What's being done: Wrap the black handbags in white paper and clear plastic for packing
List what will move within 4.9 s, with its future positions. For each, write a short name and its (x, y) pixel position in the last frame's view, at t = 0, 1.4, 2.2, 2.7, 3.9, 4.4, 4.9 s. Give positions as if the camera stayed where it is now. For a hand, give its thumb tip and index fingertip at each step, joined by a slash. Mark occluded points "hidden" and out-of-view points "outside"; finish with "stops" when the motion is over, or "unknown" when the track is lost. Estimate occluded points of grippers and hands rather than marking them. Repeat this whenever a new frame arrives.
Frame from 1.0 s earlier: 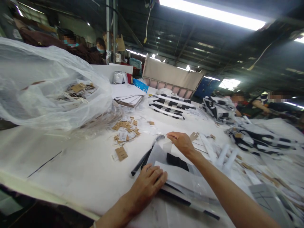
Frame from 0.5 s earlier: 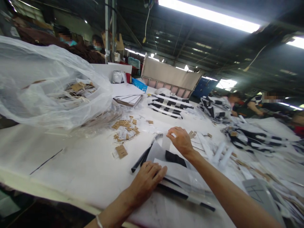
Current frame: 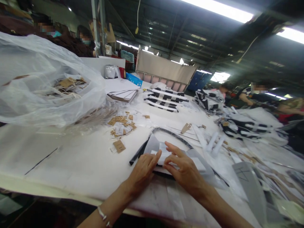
black handbag wrapped in white paper: (172, 160) (171, 163) (178, 160) (179, 157) (182, 164) stops
left hand: (152, 166)/(160, 152) (152, 169)/(165, 158) (147, 166)/(160, 156) (148, 164)/(159, 155) (157, 175)/(169, 165) (157, 176)/(170, 168) (160, 175)/(170, 172)
right hand: (167, 164)/(166, 168) (172, 159)/(169, 162) unknown

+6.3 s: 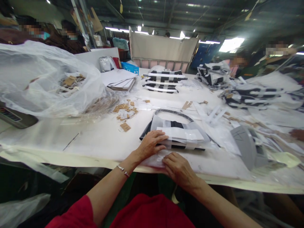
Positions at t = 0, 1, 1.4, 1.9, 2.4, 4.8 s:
left hand: (165, 145)/(168, 138) (166, 141)/(168, 140) (163, 143)/(166, 143) (163, 136)/(163, 140) (163, 135)/(163, 137) (162, 145)/(170, 138)

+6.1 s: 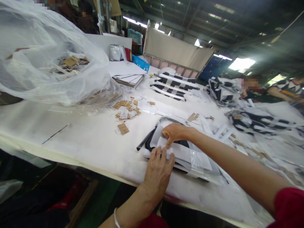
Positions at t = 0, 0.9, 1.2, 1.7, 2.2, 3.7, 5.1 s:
brown hang tag with small clear pouch: (123, 129) (123, 129) (123, 129) (123, 129) hidden (136, 159) (130, 182)
left hand: (168, 163)/(173, 154) (159, 161)/(168, 148) (148, 165)/(158, 151) (153, 168)/(159, 152) (128, 132)/(125, 126) (134, 160)/(133, 157) (119, 183)/(120, 178)
right hand: (167, 147)/(168, 138) (191, 159)/(190, 147) (191, 159)/(190, 146) (182, 177)/(188, 158) (188, 172)/(186, 159) (157, 206)/(152, 204) (167, 198)/(164, 200)

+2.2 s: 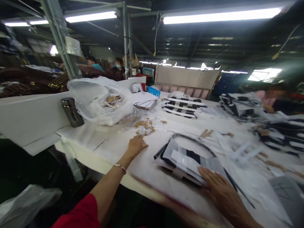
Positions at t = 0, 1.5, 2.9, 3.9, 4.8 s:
black handbag wrapped in white paper: (190, 162) (195, 168) (195, 168) (195, 168) (195, 174)
brown hang tag with small clear pouch: hidden (153, 161) (150, 180) (189, 170) (188, 156)
left hand: (146, 145)/(144, 140) (152, 154)/(151, 156) (143, 174)/(143, 173) (169, 146)/(175, 149) (169, 147)/(170, 150)
right hand: (205, 186)/(199, 170) (167, 181)/(165, 186) (174, 179)/(173, 186) (195, 145)/(193, 151) (175, 149)/(175, 150)

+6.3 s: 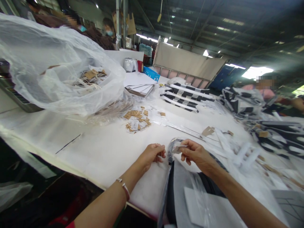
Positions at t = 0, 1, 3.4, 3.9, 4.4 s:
black handbag wrapped in white paper: (204, 199) (202, 204) outside outside (210, 202)
brown hang tag with small clear pouch: (177, 149) (162, 158) (154, 157) stops
left hand: (167, 147)/(164, 152) (162, 164)/(160, 148) (189, 194)/(192, 183) outside (205, 220)/(226, 215)
right hand: (179, 149)/(180, 150) (164, 155)/(165, 156) unknown

